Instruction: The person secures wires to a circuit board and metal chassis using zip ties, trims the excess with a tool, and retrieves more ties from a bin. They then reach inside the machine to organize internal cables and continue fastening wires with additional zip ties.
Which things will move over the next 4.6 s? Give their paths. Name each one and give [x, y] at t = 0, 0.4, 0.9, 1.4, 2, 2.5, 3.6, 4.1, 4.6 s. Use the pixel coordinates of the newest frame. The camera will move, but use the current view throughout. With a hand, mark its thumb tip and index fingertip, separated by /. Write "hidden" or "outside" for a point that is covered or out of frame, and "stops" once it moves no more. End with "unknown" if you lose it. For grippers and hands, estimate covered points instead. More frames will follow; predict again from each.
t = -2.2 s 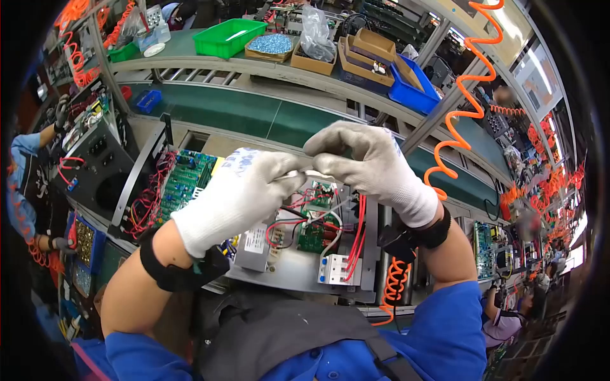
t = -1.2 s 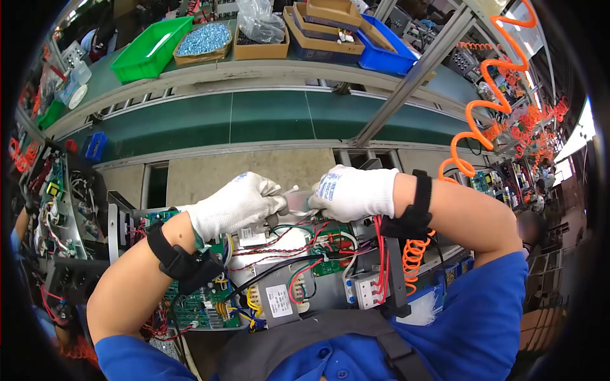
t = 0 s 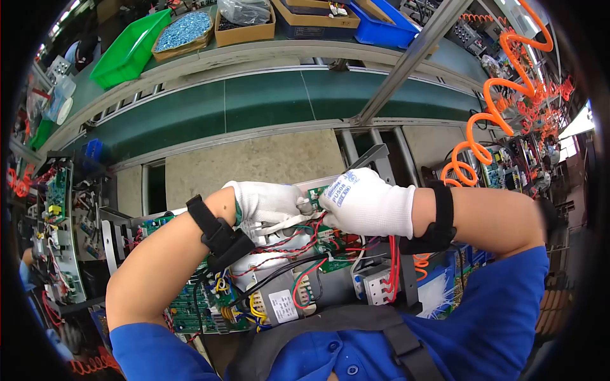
white zip tie: hidden hidden hidden hidden hidden hidden [307, 174] [270, 254] [242, 291]
bundle of white, red and black wires: [294, 223] [289, 214] [292, 235] [295, 235] [296, 240] [298, 237] [287, 237] stops
left hand: [308, 225]/[311, 227] [296, 218]/[294, 215] [309, 228]/[299, 229] [318, 219]/[309, 229] [311, 225]/[304, 232] [322, 219]/[313, 227] [308, 186]/[293, 187] [285, 266]/[290, 250] [237, 304]/[232, 286]
right hand: [330, 223]/[341, 208] [330, 225]/[330, 216] [335, 224]/[340, 216] [335, 224]/[335, 214] [334, 223]/[336, 214] [332, 220]/[332, 214] [335, 189]/[328, 166] [290, 264]/[279, 251] [295, 263]/[281, 238]

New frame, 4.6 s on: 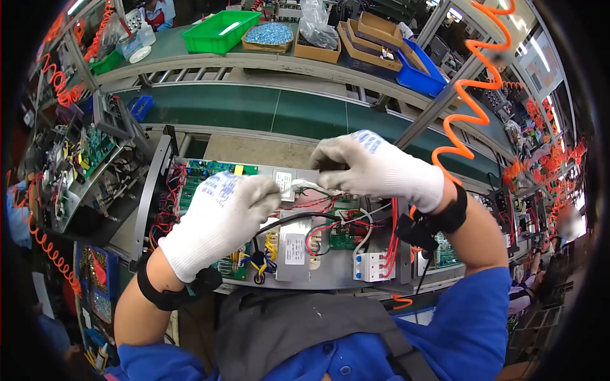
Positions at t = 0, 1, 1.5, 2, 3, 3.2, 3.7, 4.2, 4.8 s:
white zip tie: [284, 193] [320, 186] [308, 194] [297, 201] [292, 208] [291, 210] [292, 196] [258, 223] [266, 213]
bundle of white, red and black wires: [311, 192] [313, 173] [311, 182] [304, 190] [293, 205] [293, 200] [298, 197] stops
left hand: [278, 200]/[275, 192] [312, 186]/[309, 190] [307, 191]/[308, 194] [262, 215]/[268, 213] [279, 207]/[283, 207] [264, 230]/[267, 227] [282, 200]/[280, 202] [291, 214]/[274, 209] [287, 204]/[265, 211]
right hand: [328, 185]/[322, 168] [321, 179]/[325, 182] [321, 212]/[316, 208] [314, 208]/[319, 208] [303, 211]/[305, 215] [303, 204]/[298, 209] [307, 214]/[317, 217] [308, 204]/[320, 215] [309, 206]/[315, 218]

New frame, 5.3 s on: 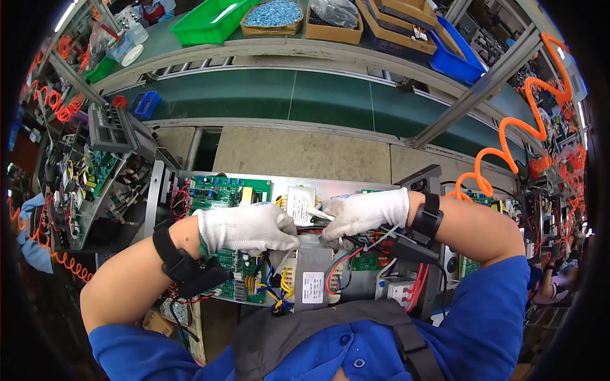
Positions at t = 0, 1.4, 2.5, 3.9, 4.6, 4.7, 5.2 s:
white zip tie: [287, 256] [317, 211] [315, 228] hidden [329, 225] [327, 226] [305, 250]
bundle of white, red and black wires: [317, 221] [328, 231] [330, 236] hidden [331, 241] [334, 237] [323, 235]
left hand: [293, 250]/[279, 255] [314, 220]/[312, 222] [315, 213]/[310, 210] [335, 207]/[336, 204] [318, 239]/[319, 232] [313, 234]/[318, 225] [343, 247]/[338, 255]
right hand: [323, 240]/[337, 245] [326, 211]/[316, 192] [318, 222]/[320, 217] [325, 242]/[321, 231] [342, 239]/[343, 232] [343, 228]/[344, 223] [337, 247]/[336, 239]

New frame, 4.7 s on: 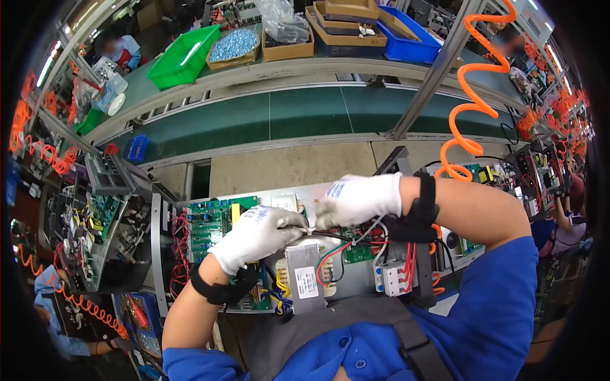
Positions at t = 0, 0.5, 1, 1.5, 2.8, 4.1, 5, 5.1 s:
white zip tie: [309, 224] [292, 234] [271, 246] [244, 260] hidden hidden hidden hidden
bundle of white, red and black wires: [317, 232] [307, 230] [297, 227] hidden hidden hidden [311, 224] [311, 224]
left hand: [297, 233]/[301, 225] [315, 234]/[317, 245] [326, 262]/[322, 257] [107, 277]/[141, 265] [338, 371]/[342, 363] outside outside outside/[319, 380]
right hand: [322, 223]/[325, 219] [321, 241]/[320, 234] [327, 240]/[326, 222] [264, 310]/[267, 299] outside outside outside outside

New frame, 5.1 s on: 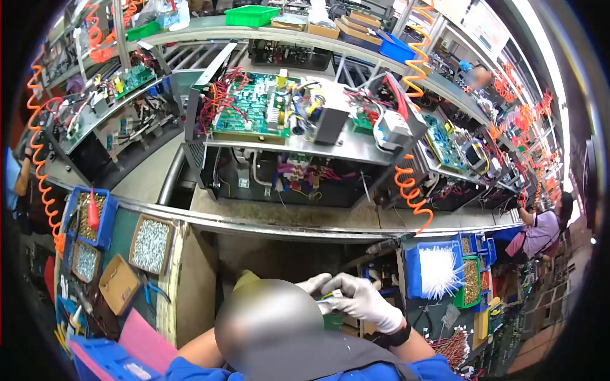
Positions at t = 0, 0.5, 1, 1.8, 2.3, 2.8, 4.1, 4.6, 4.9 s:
twisted multicolor wire harness: [327, 296] [272, 227] [321, 179] hidden hidden hidden hidden [262, 144] [266, 143]
left hand: [326, 310]/[323, 276] [268, 238]/[274, 224] [309, 185]/[312, 173] [297, 132]/[298, 128] [292, 132]/[294, 131] [290, 139]/[285, 139] [298, 129]/[286, 124] [299, 131]/[293, 133] [299, 134]/[294, 135]
right hand: [327, 301]/[326, 293] [282, 230]/[291, 232] [320, 173]/[322, 182] [389, 75]/[363, 75] [315, 155]/[302, 157] [321, 147]/[311, 141] [297, 167]/[290, 158] [307, 153]/[293, 147] [312, 159]/[299, 154]

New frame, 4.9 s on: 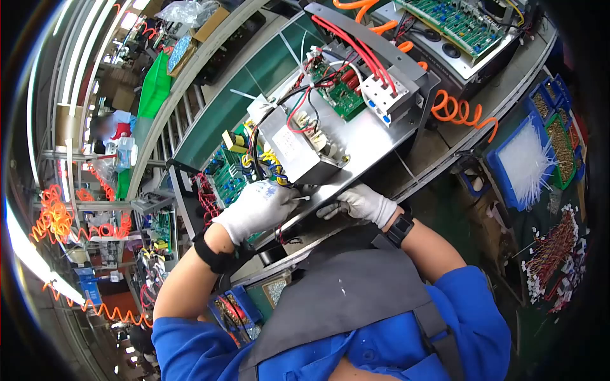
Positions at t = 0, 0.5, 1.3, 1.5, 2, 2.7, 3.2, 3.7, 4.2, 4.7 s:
white zip tie: [300, 198] [292, 200] [278, 203] [284, 201] [284, 206] [299, 223] [274, 251] [275, 198] [238, 122] [263, 139]
twisted multicolor wire harness: [282, 235] [284, 227] [288, 210] [289, 209] [290, 206] [297, 210] [268, 223] [287, 210] [304, 198] [272, 193]
left hand: [296, 205]/[294, 199] [255, 231]/[253, 217] [274, 213]/[269, 209] [273, 201]/[268, 197] [283, 217]/[275, 214] [297, 228]/[289, 221] [267, 248]/[259, 234] [265, 213]/[263, 198] [232, 134]/[234, 132] [262, 154]/[258, 158]
right hand: [331, 192]/[317, 195] [314, 203]/[308, 197] [320, 195]/[312, 194] [329, 190]/[322, 185] [325, 191]/[320, 193] [331, 189]/[328, 188] [386, 176]/[388, 181] [322, 223]/[319, 204] [308, 212]/[318, 207] [274, 197]/[278, 183]

